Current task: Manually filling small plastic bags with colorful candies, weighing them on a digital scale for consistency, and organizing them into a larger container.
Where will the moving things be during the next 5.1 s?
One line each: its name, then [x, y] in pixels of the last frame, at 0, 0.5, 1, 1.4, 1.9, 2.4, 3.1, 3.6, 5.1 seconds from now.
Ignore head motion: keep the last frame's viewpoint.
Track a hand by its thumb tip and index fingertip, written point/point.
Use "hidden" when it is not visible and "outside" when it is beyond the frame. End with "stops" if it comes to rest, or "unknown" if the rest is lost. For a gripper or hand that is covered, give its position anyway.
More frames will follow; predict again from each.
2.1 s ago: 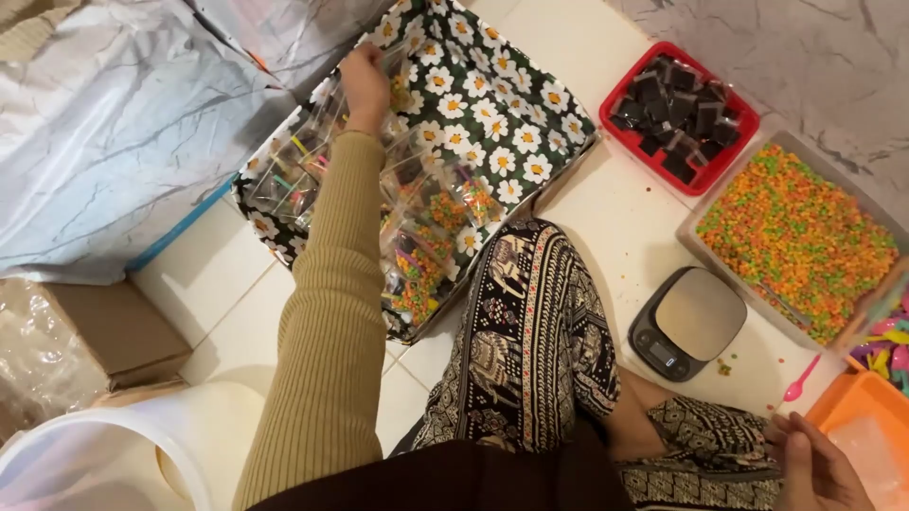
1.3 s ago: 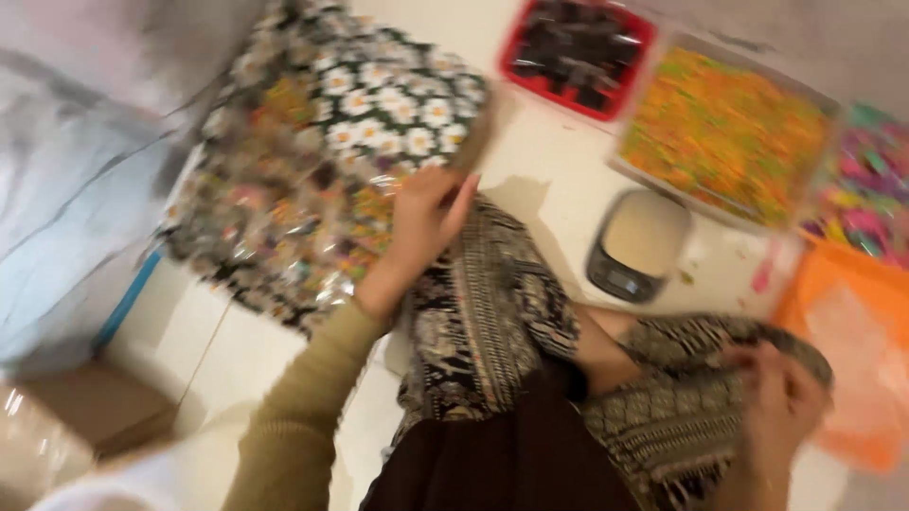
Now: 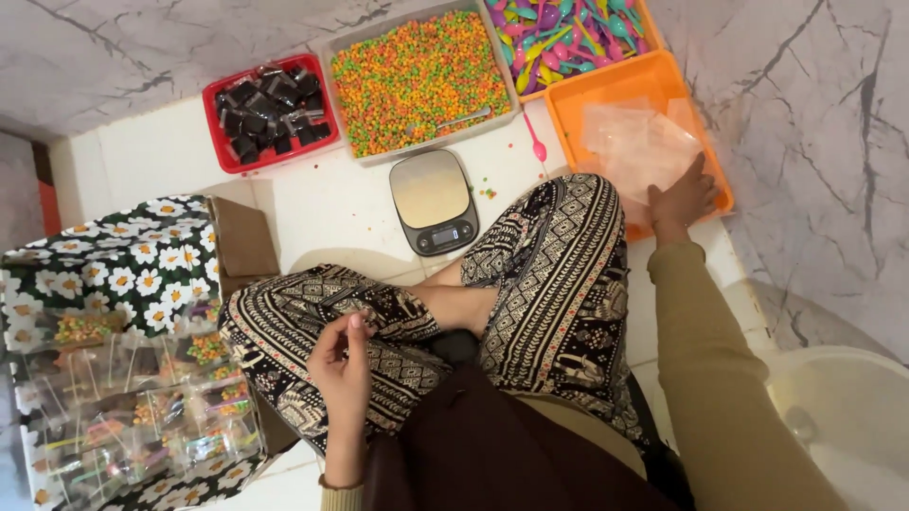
small clear plastic bag: [668, 163] [603, 175] [440, 257] [468, 259] [429, 261] [422, 294] [423, 285] [461, 245] [437, 111]
left hand: [359, 321]/[363, 312] [428, 300]/[421, 276] [424, 282]/[433, 272] [416, 289]/[423, 280] [451, 292]/[446, 278] [459, 304]/[454, 297] [467, 303]/[458, 308] [489, 280]/[450, 217] [471, 130]/[434, 86]
right hand: [656, 187]/[701, 155] [571, 198]/[578, 189] [444, 305]/[430, 279] [512, 245]/[510, 226] [451, 296]/[440, 278] [457, 327]/[439, 301] [467, 308]/[456, 290] [494, 247]/[493, 235] [566, 29]/[568, 34]

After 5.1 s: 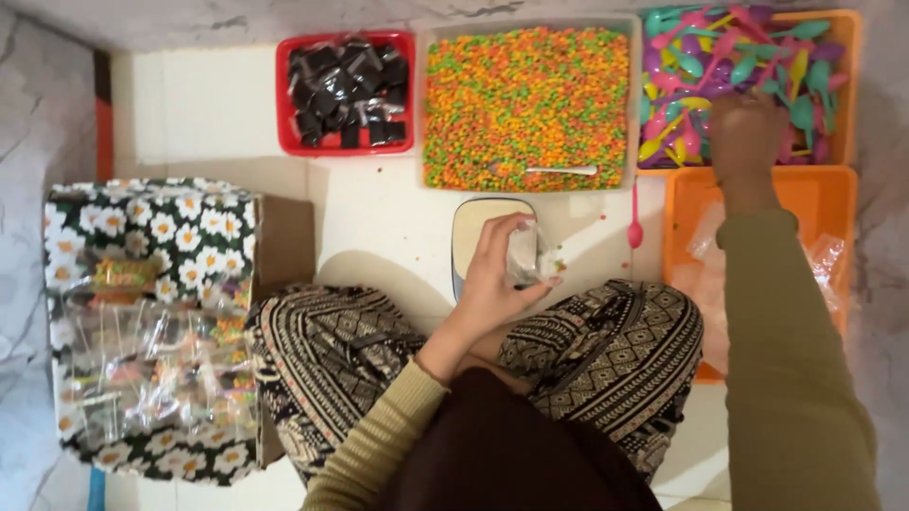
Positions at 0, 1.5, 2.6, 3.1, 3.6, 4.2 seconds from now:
small clear plastic bag: [524, 253] [503, 357] [409, 262] [405, 226] [399, 225] [395, 223]
small yellow plastic spoon: hidden [498, 362] [415, 261] [413, 237] [407, 234] [404, 231]
metal spoon: [554, 170] [554, 170] [553, 169] [529, 163] [535, 152] [542, 139]
left hand: [557, 281]/[532, 217] [528, 388]/[495, 334] [431, 279]/[407, 246] [441, 242]/[392, 188] [434, 239]/[389, 192] [431, 233]/[387, 192]
right hand: [727, 108]/[727, 115] [527, 351]/[532, 348] [578, 173]/[582, 162] [560, 169]/[566, 160] [567, 40]/[563, 37] [565, 121]/[567, 130]

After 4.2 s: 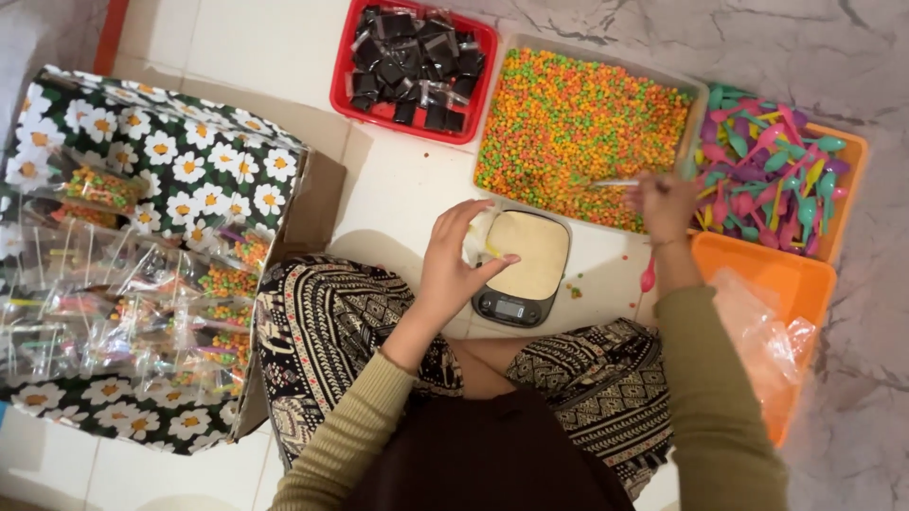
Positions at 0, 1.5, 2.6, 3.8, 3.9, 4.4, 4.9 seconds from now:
small clear plastic bag: [486, 238] [505, 153] [531, 144] [521, 157] [520, 158] [497, 224] [502, 322]
small yellow plastic spoon: [493, 250] [505, 157] [530, 155] hidden hidden hidden hidden
metal spoon: [608, 183] [572, 139] [571, 156] [578, 165] [566, 175] [599, 224] [592, 296]
left hand: [519, 260]/[490, 204] [521, 170]/[505, 146] [547, 169]/[530, 125] [531, 189]/[507, 134] [535, 191]/[508, 137] [538, 247]/[489, 202] [529, 333]/[487, 284]
right hand: [640, 175]/[635, 184] [611, 146]/[602, 149] [598, 161]/[596, 149] [626, 156]/[607, 163] [604, 172]/[593, 171] [627, 229]/[635, 226] [529, 331]/[532, 319]

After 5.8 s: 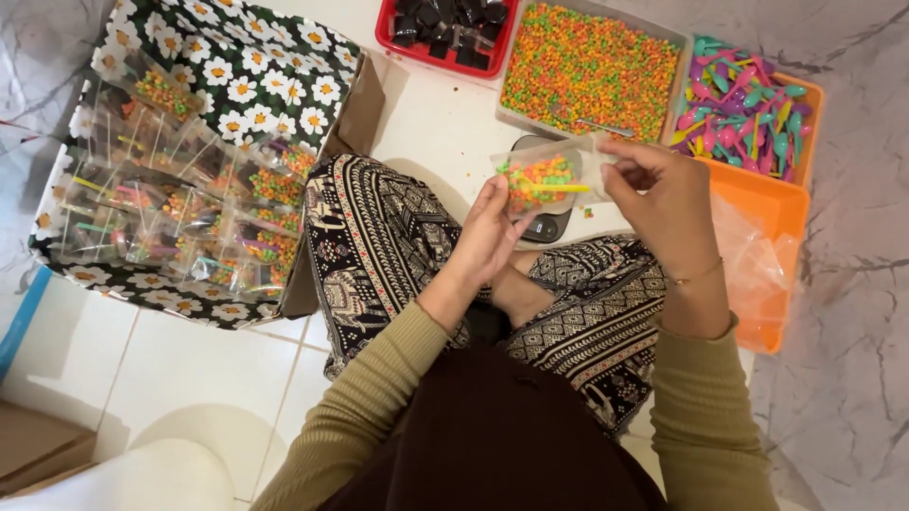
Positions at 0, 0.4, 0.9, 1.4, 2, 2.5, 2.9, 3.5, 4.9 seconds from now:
small clear plastic bag: [541, 177] [561, 163] [526, 89] [512, 60] [528, 46] [559, 35] [552, 35] [536, 89] [557, 178]
metal spoon: [608, 128] [608, 128] [587, 129] [576, 126] [584, 105] [616, 35] [619, 52] [582, 121] [582, 121]
left hand: [502, 178]/[518, 172] [581, 199]/[575, 119] [532, 122]/[523, 67] [525, 89]/[512, 32] [531, 74]/[525, 21] [560, 65]/[552, 16] [565, 60]/[543, 18] [562, 113]/[529, 66] [483, 205]/[475, 191]
right hand: [608, 175]/[599, 150] [585, 167]/[574, 141] [610, 140]/[607, 133] [611, 128]/[612, 131] [632, 83]/[619, 95] outside/[660, 12] [681, 37]/[662, 44] [596, 93]/[603, 72] [596, 194]/[597, 189]

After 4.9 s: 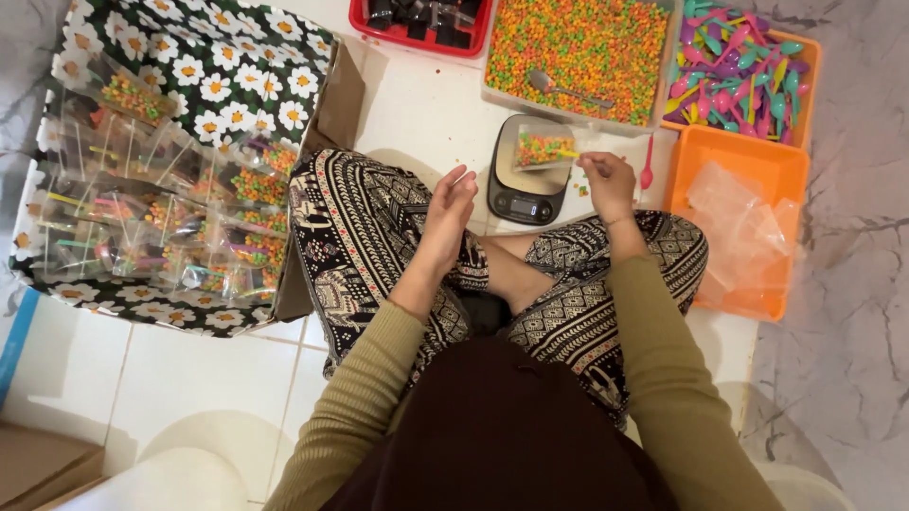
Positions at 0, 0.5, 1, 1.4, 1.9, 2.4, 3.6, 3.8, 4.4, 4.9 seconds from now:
small clear plastic bag: [544, 148] [537, 150] [537, 150] [537, 150] [537, 150] [537, 150] [435, 101] [422, 139] [433, 141] [477, 168]
small dark chocolate packet: hidden hidden hidden hidden hidden hidden [439, 1] [448, 0] outside [490, 146]
left hand: [472, 180]/[463, 167] [474, 181]/[467, 166] [473, 187]/[467, 171] [477, 191]/[470, 176] [480, 192]/[473, 177] [482, 195]/[475, 180] [454, 95]/[414, 45] [437, 124]/[397, 76] [445, 134]/[406, 77] [496, 176]/[466, 107]
right hand: [585, 162]/[585, 157] [579, 174]/[585, 158] [653, 192]/[652, 175] [648, 190]/[644, 176] [644, 189]/[640, 177] [586, 178]/[591, 173] [467, 23]/[465, 20] [446, 23]/[462, 14] outside [480, 150]/[478, 140]

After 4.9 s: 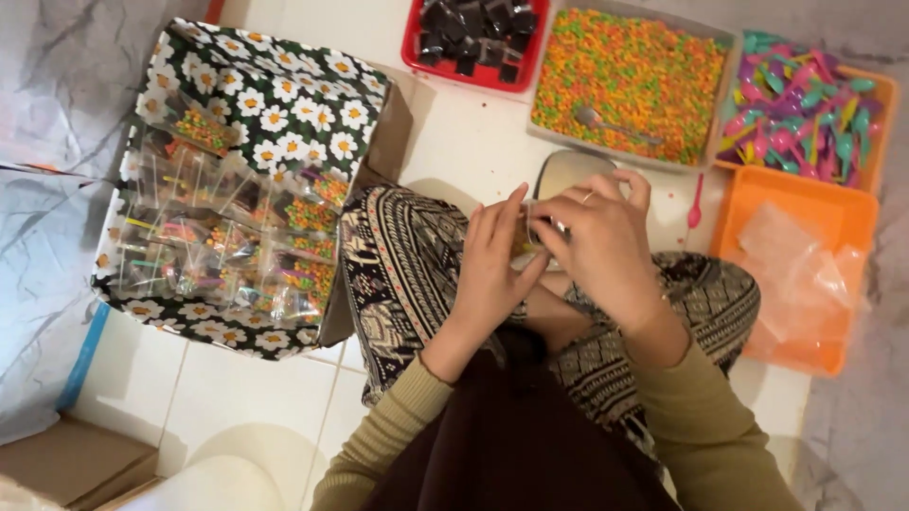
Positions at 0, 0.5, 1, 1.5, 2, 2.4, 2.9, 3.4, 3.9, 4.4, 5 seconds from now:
small clear plastic bag: [527, 231] [587, 303] [601, 347] [592, 358] [605, 369] [606, 367] [609, 374] [603, 369] [591, 341] [431, 244] [203, 109]
small yellow plastic spoon: hidden hidden [608, 402] [624, 414] hidden hidden hidden hidden [575, 375] hidden hidden
small dark chocolate packet: [547, 227] [597, 319] [619, 347] [645, 381] [649, 394] [652, 404] [646, 397] [640, 391] [634, 385] hidden hidden
left hand: [548, 248]/[523, 183] [596, 318]/[600, 268] [625, 372]/[634, 315] [599, 368]/[599, 354] [610, 384]/[610, 371] [613, 391]/[611, 373] [612, 394]/[611, 377] [611, 382]/[621, 377] [576, 363]/[585, 353] [436, 241]/[443, 231] [171, 91]/[169, 89]
right hand: [535, 225]/[533, 216] [612, 321]/[614, 313] [625, 405]/[599, 384] [640, 399]/[642, 375] [640, 409]/[644, 397] [634, 392]/[645, 377] [640, 391]/[642, 389] [612, 379]/[630, 380] [605, 348]/[610, 341] [581, 312]/[590, 260] [583, 289]/[585, 259]

